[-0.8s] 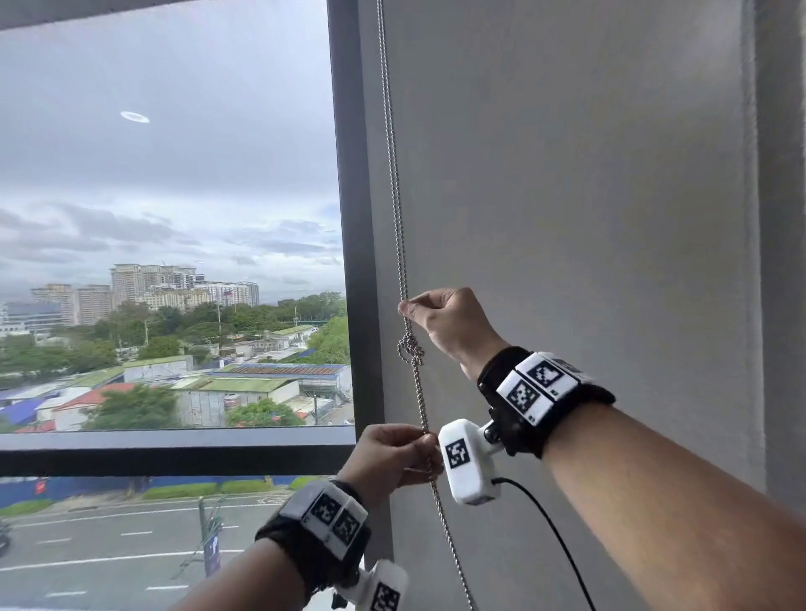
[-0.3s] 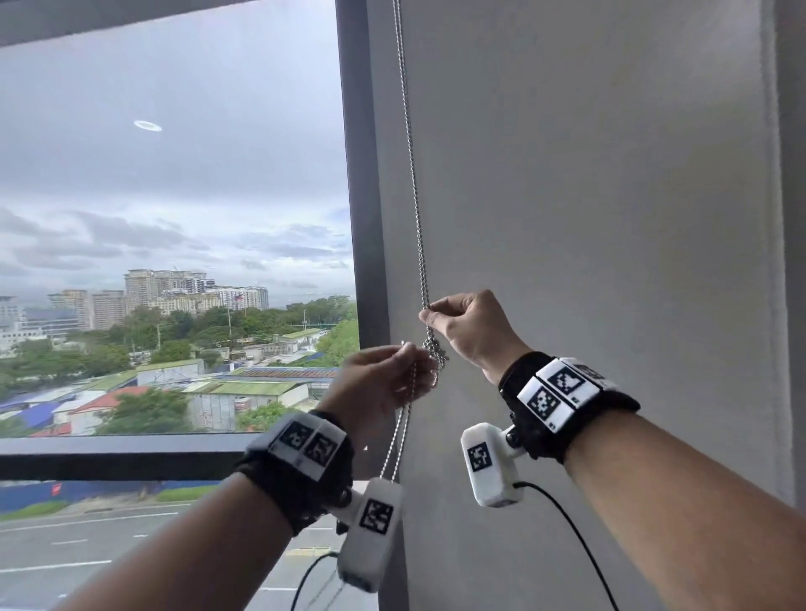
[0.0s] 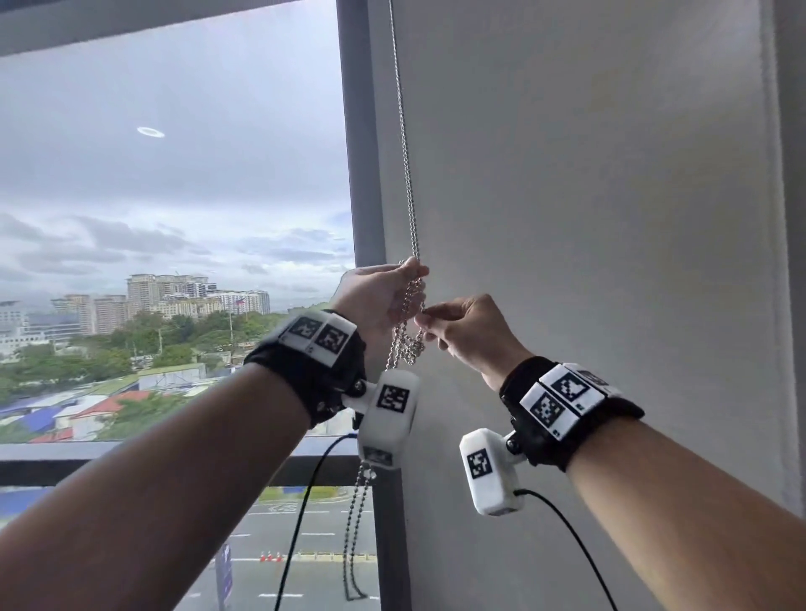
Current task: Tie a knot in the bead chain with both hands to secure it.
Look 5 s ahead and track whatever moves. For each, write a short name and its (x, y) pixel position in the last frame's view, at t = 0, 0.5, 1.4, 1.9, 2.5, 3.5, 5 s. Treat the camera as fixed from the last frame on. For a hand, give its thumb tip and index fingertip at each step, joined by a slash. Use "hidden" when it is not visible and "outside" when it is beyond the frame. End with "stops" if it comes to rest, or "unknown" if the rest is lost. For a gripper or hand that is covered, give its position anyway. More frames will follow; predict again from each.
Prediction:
silver bead chain: (411, 343) (409, 348) (419, 345) (421, 331) (430, 350) (422, 357) (413, 357)
left hand: (419, 265)/(428, 276) (407, 305)/(430, 285) (402, 318)/(398, 304) (370, 308)/(367, 307) (376, 383)/(352, 396) (411, 351)/(413, 367) (423, 430)/(428, 432)
right hand: (418, 317)/(417, 320) (435, 301)/(434, 306) (417, 316)/(416, 296) (417, 337)/(425, 336) (418, 346)/(423, 359) (422, 380)/(428, 390) (408, 407)/(411, 413)

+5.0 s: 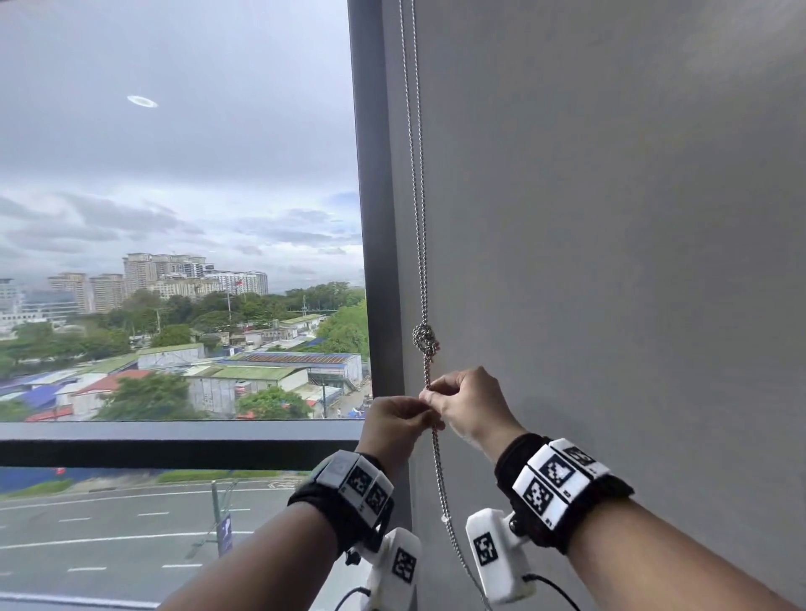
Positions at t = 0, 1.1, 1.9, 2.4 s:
left hand: (436, 416)/(442, 419) (439, 480)/(448, 484) (438, 424)/(415, 401) (434, 350)/(396, 314)
right hand: (421, 392)/(423, 399) (426, 459)/(435, 470) (419, 408)/(433, 404) (445, 335)/(469, 310)

